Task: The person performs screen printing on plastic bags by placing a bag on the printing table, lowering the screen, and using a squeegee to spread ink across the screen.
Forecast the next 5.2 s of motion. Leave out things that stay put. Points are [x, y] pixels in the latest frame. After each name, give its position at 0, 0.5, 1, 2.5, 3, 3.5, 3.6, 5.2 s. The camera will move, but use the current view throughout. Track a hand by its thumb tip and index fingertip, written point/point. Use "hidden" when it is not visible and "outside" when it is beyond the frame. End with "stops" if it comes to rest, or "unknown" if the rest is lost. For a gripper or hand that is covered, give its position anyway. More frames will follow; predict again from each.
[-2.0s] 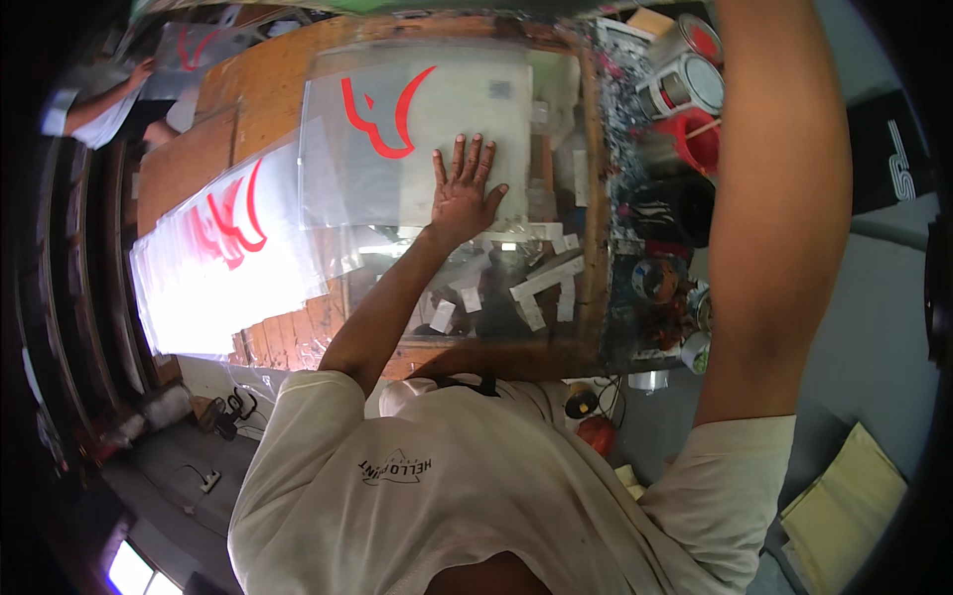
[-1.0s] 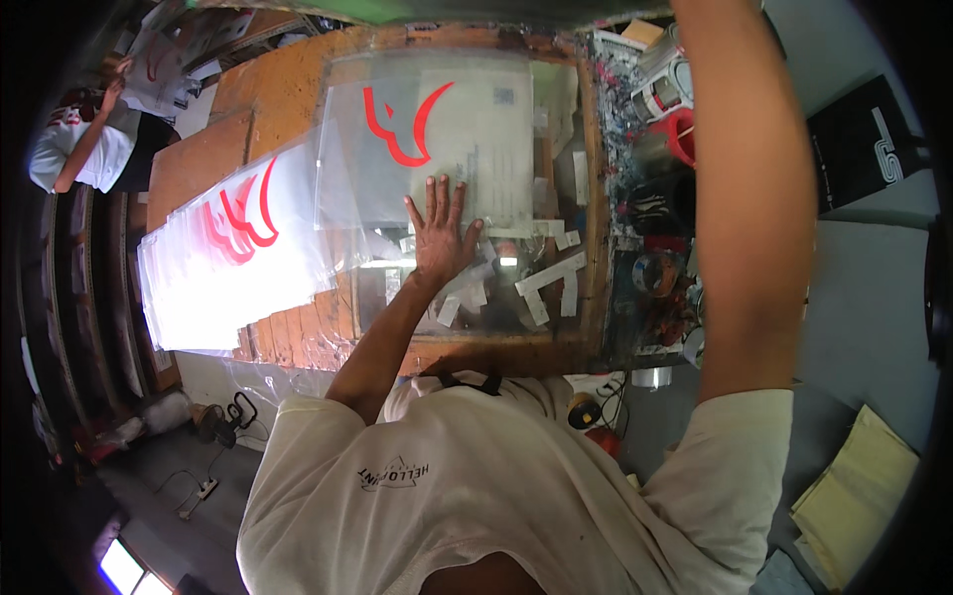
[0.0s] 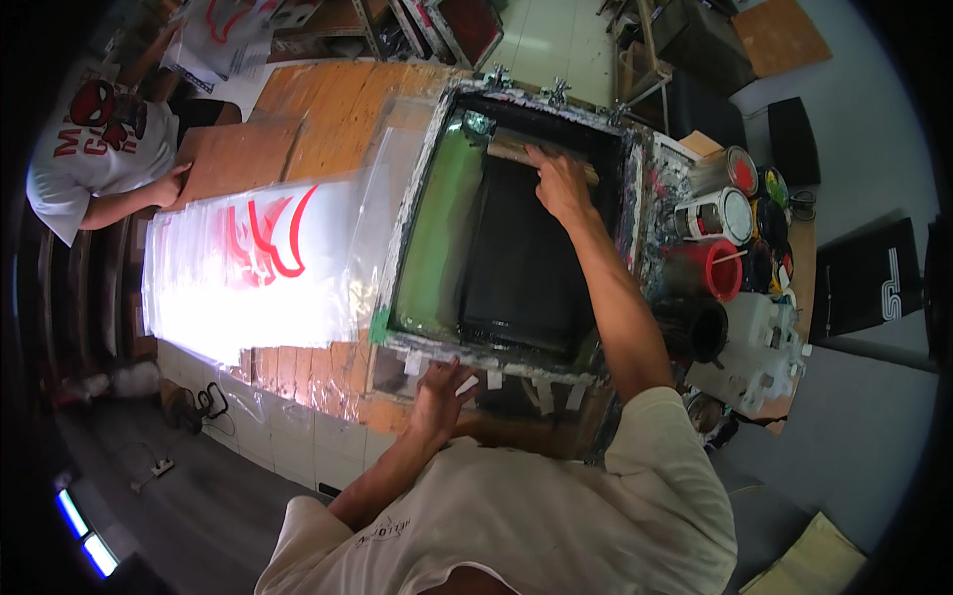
hinged screen printing frame: [509, 231] [512, 233] [509, 227] hidden hidden [604, 79] [611, 87] hidden
wooden squeegee: [542, 161] [512, 336] [524, 263] hidden hidden hidden hidden hidden
clear plastic bag with red logo: [384, 186] [384, 186] [384, 186] [469, 229] [346, 210] [232, 179] stops
clear plastic bag with red logo: hidden hidden hidden [272, 273] [295, 269] [318, 265] [336, 256] [468, 215]
left hand: [449, 361]/[452, 365] [455, 350]/[464, 340] [446, 353]/[457, 350] [356, 211]/[340, 215] [248, 216]/[230, 216] [391, 303]/[386, 292] [406, 294]/[401, 275] [502, 304]/[500, 263]
right hand: [545, 180]/[529, 149] [522, 361]/[505, 326] [524, 273]/[515, 250] unknown

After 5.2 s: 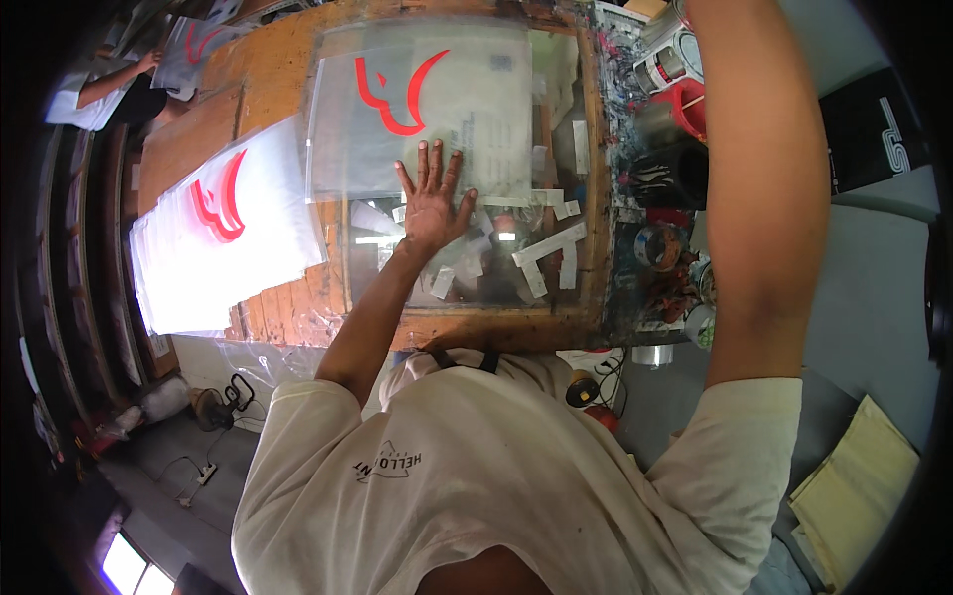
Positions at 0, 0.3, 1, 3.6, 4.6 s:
hinged screen printing frame: hidden [338, 23] [455, 114] outside outside
clear plastic bag with red logo: [420, 119] [403, 119] [330, 115] stops
left hand: [469, 192]/[456, 151] [413, 175]/[374, 131] [416, 239]/[429, 236] [339, 243]/[310, 222] [321, 244]/[315, 230]
right hand: outside outside [494, 238]/[478, 214] outside outside

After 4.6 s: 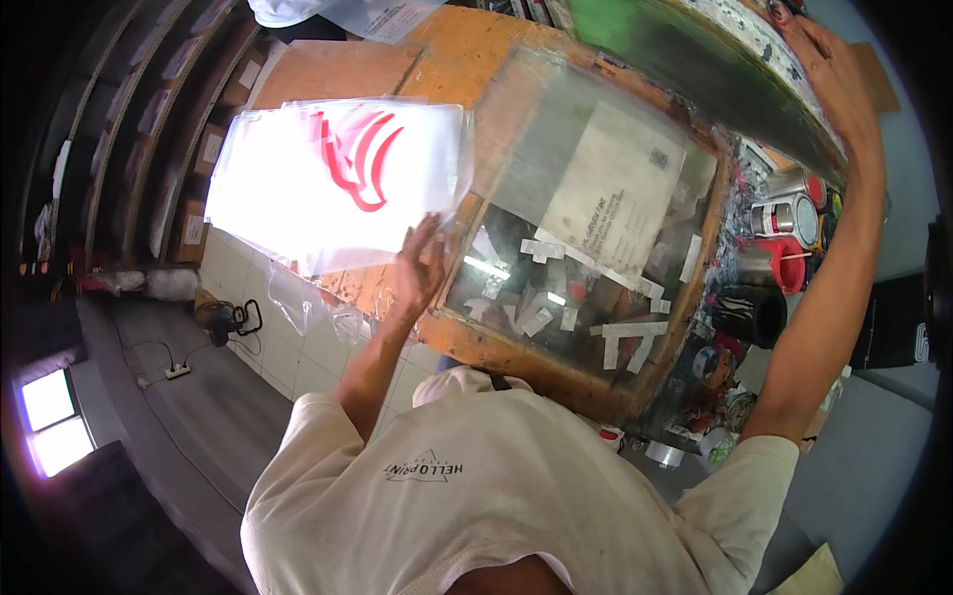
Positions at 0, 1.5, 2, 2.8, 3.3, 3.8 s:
hinged screen printing frame: [715, 62] hidden [618, 179] [607, 183] stops
wooden squeegee: hidden hidden [633, 211] [604, 269] [603, 256] [648, 138]
clear plastic bag with red logo: [372, 178] [567, 169] [500, 126] stops
left hand: [443, 235]/[440, 218] [588, 256]/[595, 221] [526, 276]/[541, 276] [536, 285]/[542, 288] [528, 288]/[538, 289] [526, 287]/[533, 291]
right hand: [782, 24]/[785, 31] outside/[781, 44] [638, 223]/[660, 210] [607, 298]/[601, 260] [600, 266]/[598, 241] [651, 145]/[643, 122]

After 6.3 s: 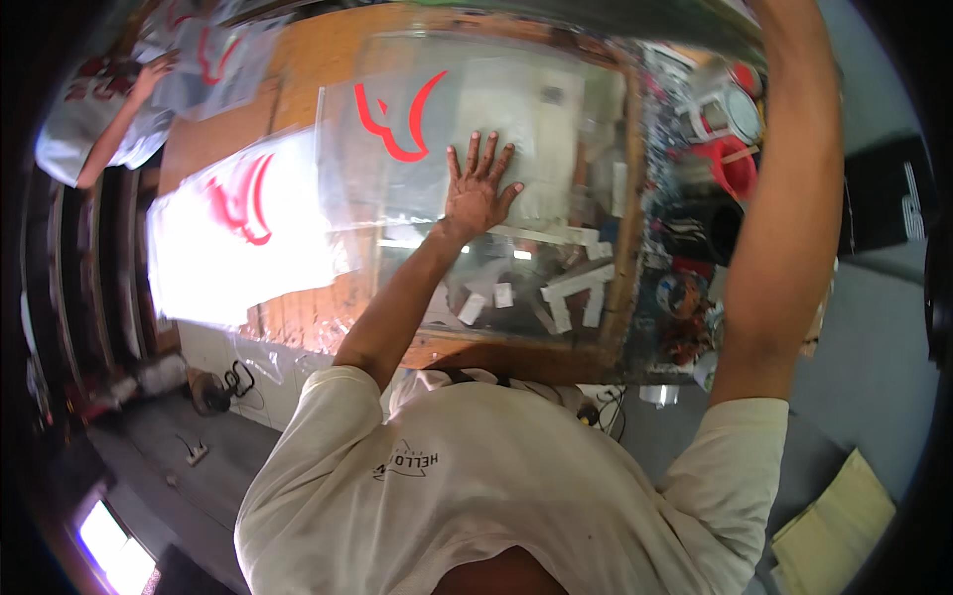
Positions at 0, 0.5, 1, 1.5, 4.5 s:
hinged screen printing frame: [625, 15] [572, 67] [530, 111] [500, 145] outside
clear plastic bag with red logo: [439, 146] [485, 129] [471, 141] [151, 86] [151, 86]
left hand: [519, 185]/[511, 143] [505, 211]/[490, 170] [505, 223]/[493, 181] [436, 276]/[457, 256] [347, 241]/[340, 238]

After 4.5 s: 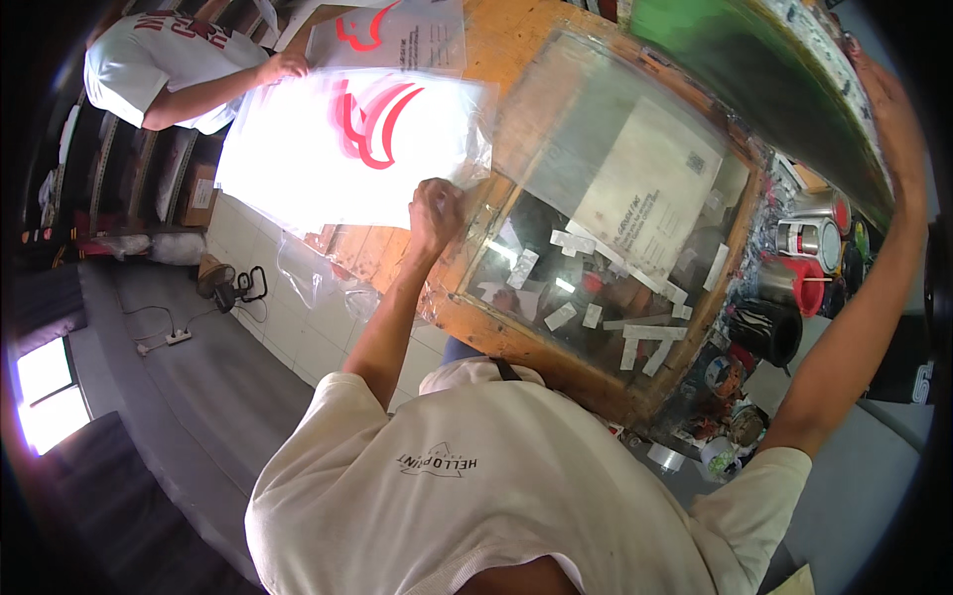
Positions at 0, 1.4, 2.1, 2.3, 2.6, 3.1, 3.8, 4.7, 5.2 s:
hinged screen printing frame: [767, 89] outside [642, 182] [648, 180] [647, 179] [647, 186] [641, 184] hidden hidden
wooden squeegee: hidden hidden [687, 135] [688, 120] [647, 221] [621, 283] [673, 155] hidden hidden
clear plastic bag with red logo: [390, 149] [608, 158] [531, 113] [531, 113] [531, 113] [531, 113] [531, 113] [618, 169] [542, 128]
left hand: [466, 200]/[460, 194] [617, 251]/[626, 215] [556, 277]/[559, 284] [560, 281]/[559, 289] [568, 284]/[568, 285] [559, 277]/[567, 276] [551, 281]/[558, 285] [520, 108]/[504, 112] [424, 87]/[406, 88]
right hand: [856, 58]/[853, 49] [835, 33]/[841, 86] [694, 155]/[700, 131] [684, 133]/[679, 102] [650, 244]/[642, 207] [614, 296]/[615, 267] [686, 172]/[680, 148] [807, 98]/[823, 142] unknown

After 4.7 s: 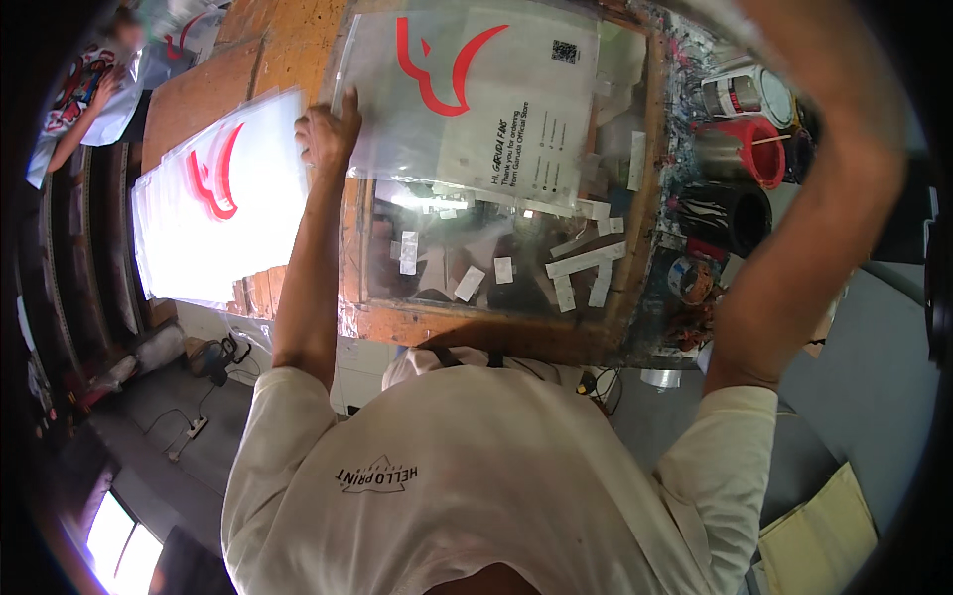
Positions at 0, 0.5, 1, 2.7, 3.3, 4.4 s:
hinged screen printing frame: hidden hidden outside outside [522, 112] [525, 103]
wooden squeegee: hidden hidden hidden hidden [532, 199] [559, 48]
clear plastic bag with red logo: [469, 101] [383, 94] [171, 38] stops
clear plastic bag with red logo: [235, 193] [235, 193] [264, 209] [468, 94] [362, 83] [362, 83]
left hand: [345, 90]/[336, 101] [261, 116]/[249, 124] [393, 215]/[358, 193] [510, 186]/[511, 143] [435, 246]/[457, 225] [446, 248]/[456, 246]

